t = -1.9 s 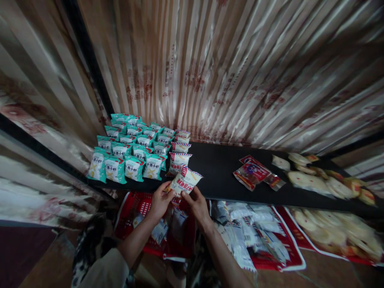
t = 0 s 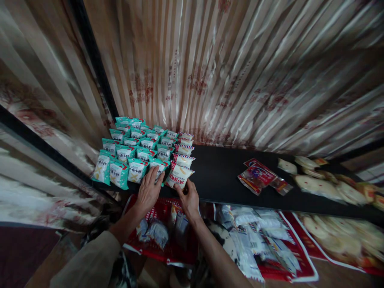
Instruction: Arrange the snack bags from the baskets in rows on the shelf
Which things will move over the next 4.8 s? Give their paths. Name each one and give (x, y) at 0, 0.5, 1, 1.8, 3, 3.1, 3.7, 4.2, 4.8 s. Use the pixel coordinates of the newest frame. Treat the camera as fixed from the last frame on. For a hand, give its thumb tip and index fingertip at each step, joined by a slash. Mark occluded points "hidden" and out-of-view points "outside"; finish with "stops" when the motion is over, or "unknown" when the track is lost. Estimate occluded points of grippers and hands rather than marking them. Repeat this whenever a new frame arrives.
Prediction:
white and red snack bag with striped edges: (158, 234) (158, 234) (158, 234) (158, 234) (158, 234) (158, 234) (158, 233) (159, 232) (186, 259)
left hand: (158, 184)/(164, 173) (156, 183)/(164, 173) (157, 185)/(163, 173) (159, 186)/(164, 172) (152, 227)/(159, 223) unknown
right hand: (177, 185)/(183, 178) (174, 185)/(179, 177) (182, 178)/(190, 170) (182, 179)/(191, 171) (173, 222)/(171, 214) (167, 230)/(165, 221) (160, 234)/(158, 231) (158, 242)/(159, 227) (185, 254)/(177, 239)

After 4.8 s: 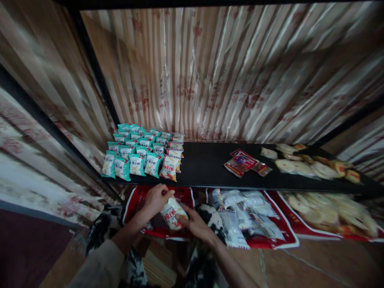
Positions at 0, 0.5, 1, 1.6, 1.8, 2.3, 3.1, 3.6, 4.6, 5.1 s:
white and red snack bag with striped edges: (173, 213) (189, 208) (196, 192) (205, 154) (200, 146) (192, 141) stops
left hand: (170, 192)/(167, 196) (179, 193)/(179, 193) (187, 177)/(186, 182) (201, 161)/(201, 155) (200, 155)/(199, 150) (193, 147)/(192, 146) (194, 148)/(192, 147) (196, 171)/(197, 166) unknown
right hand: (175, 216)/(171, 210) (196, 205)/(190, 200) (206, 197)/(199, 193) (207, 158)/(206, 160) (203, 149)/(204, 150) (195, 144)/(196, 144) (196, 144)/(196, 143) (198, 160)/(199, 158) unknown

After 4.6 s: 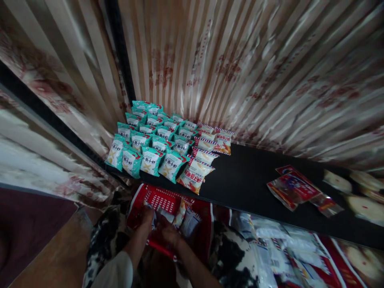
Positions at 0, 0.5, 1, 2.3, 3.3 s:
white and red snack bag with striped edges: hidden (160, 207) (170, 215) (238, 192) (231, 149)

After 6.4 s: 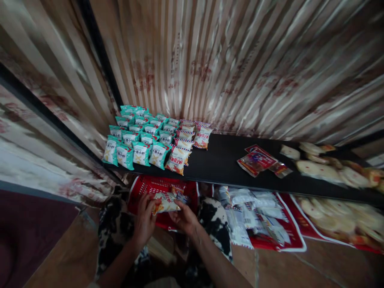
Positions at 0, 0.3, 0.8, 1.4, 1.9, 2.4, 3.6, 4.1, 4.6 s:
white and red snack bag with striped edges: (165, 203) (181, 204) (203, 210) (215, 161) (206, 144) stops
white and red snack bag with striped edges: (182, 199) (182, 199) (182, 199) (182, 199) (182, 199) hidden hidden (180, 201) (169, 197)
left hand: (151, 212)/(159, 204) (160, 222)/(172, 213) (192, 216)/(193, 210) (207, 171)/(204, 162) (203, 157)/(202, 146) (203, 159)/(203, 149) (170, 203)/(171, 203) (178, 198)/(177, 196) (170, 195)/(169, 196)
right hand: (174, 201)/(174, 201) (193, 207)/(192, 201) (218, 202)/(212, 189) (217, 170)/(217, 165) (208, 151)/(208, 149) unknown

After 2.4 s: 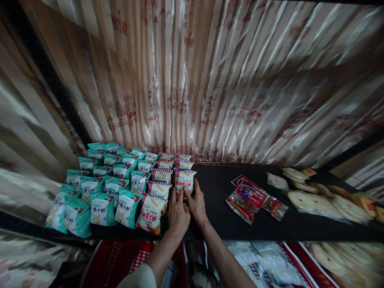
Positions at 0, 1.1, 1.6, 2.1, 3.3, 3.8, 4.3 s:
white and red snack bag with striped edges: hidden hidden (162, 268) (144, 266) (195, 225) (185, 196) (185, 192)
left hand: (183, 206)/(182, 190) (143, 287)/(145, 285) (156, 270)/(156, 265) (141, 272)/(141, 270) (183, 270)/(183, 247) (185, 231)/(183, 211) (186, 228)/(185, 211)

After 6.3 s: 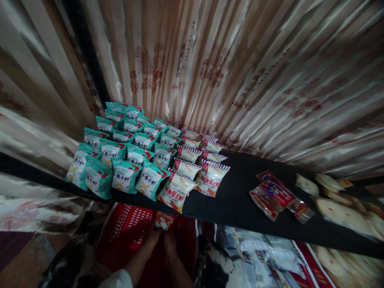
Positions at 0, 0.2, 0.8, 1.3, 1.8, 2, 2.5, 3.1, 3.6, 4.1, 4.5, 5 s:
white and red snack bag with striped edges: (163, 221) (163, 226) (164, 248) outside outside outside outside (247, 237) (223, 205) (220, 201) (221, 205) (217, 205)

